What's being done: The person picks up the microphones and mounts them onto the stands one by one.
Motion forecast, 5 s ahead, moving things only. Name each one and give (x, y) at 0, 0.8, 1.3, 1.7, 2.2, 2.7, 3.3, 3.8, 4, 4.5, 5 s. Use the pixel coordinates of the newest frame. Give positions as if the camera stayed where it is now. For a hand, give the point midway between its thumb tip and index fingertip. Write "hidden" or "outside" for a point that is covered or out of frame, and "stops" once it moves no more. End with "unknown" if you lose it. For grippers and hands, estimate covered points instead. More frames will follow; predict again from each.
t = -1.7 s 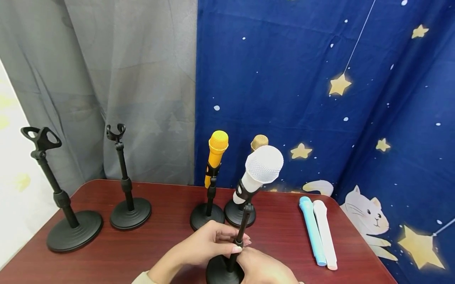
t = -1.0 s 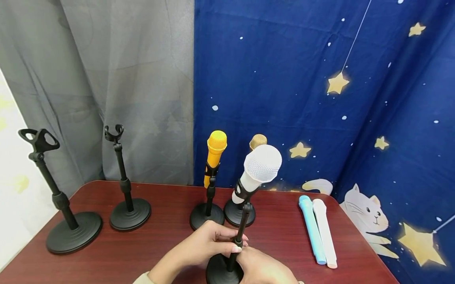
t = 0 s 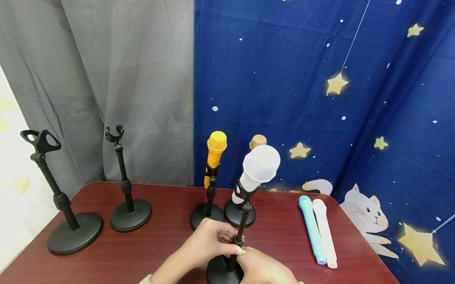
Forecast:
left hand: (239, 248) (237, 248) (243, 247) (241, 245) (239, 247) (239, 245) (243, 246) (242, 224) (243, 220) (250, 210) (253, 212)

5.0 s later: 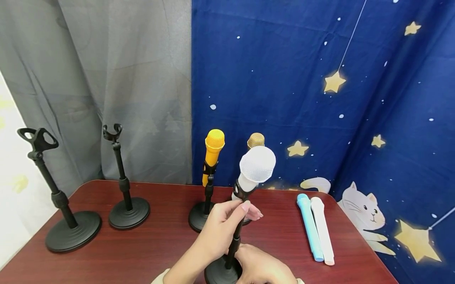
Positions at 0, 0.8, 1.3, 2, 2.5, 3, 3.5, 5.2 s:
white microphone: (251, 174) (245, 204) stops
left hand: (250, 209) (243, 233) (243, 237) (236, 242) (237, 240) (236, 245) (244, 239) (241, 243)
right hand: (217, 277) outside (215, 272) (215, 272) (215, 271) (217, 273) (219, 273) unknown

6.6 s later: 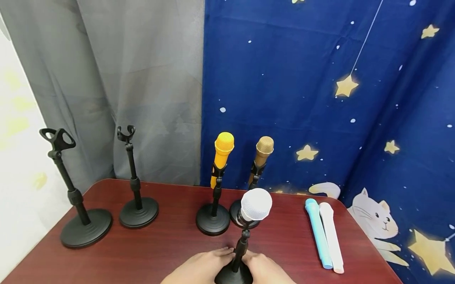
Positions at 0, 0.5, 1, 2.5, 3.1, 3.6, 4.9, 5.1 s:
white microphone: (254, 208) (249, 209) (214, 204) (175, 158) stops
black microphone stand: (241, 248) (236, 249) (209, 247) (177, 199) (178, 196) stops
right hand: (228, 276) (223, 274) (200, 275) (172, 227) (174, 224) (215, 243) (312, 234) (314, 233)

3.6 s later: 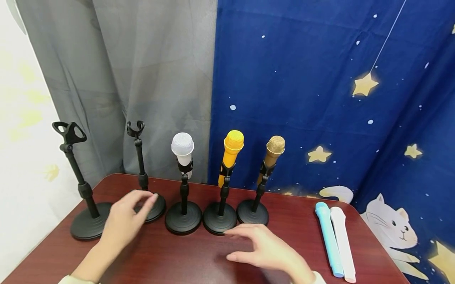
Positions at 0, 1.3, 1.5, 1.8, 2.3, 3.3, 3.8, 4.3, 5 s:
black microphone stand: (143, 177) (143, 177) (142, 177) (142, 177) (137, 173) (163, 189) (211, 210) (246, 227) (252, 232)
light blue microphone: (329, 238) (328, 233) (328, 233) (328, 234) (323, 233) (316, 216) (310, 206) (301, 188) (300, 187)
left hand: (151, 198) (141, 174) (144, 177) (143, 181) (135, 180) (168, 192) (216, 214) (250, 232) (257, 240)
right hand: (221, 244) (322, 239) (324, 239) (324, 239) (321, 240) (312, 220) (301, 207) (289, 194) (286, 193)

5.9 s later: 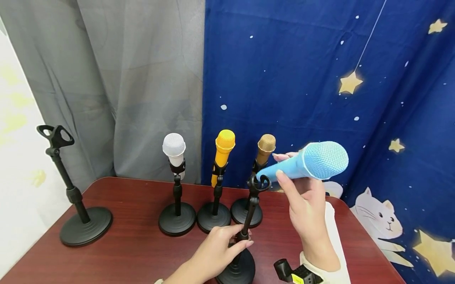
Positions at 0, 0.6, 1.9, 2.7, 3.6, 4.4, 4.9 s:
light blue microphone: (302, 165) (267, 169) (259, 169) stops
right hand: (277, 165) (242, 169) (235, 175) (237, 223) (225, 274) stops

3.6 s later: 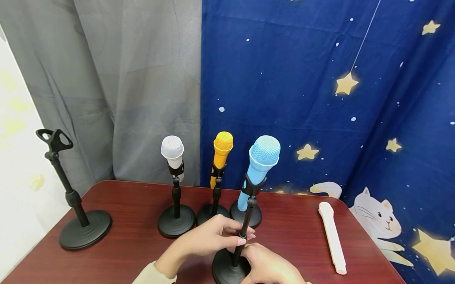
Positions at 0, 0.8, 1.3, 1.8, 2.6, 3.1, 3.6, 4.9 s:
right hand: (225, 276) (226, 272) (227, 275) (225, 271) (224, 270) (225, 271) (223, 266) (225, 272)

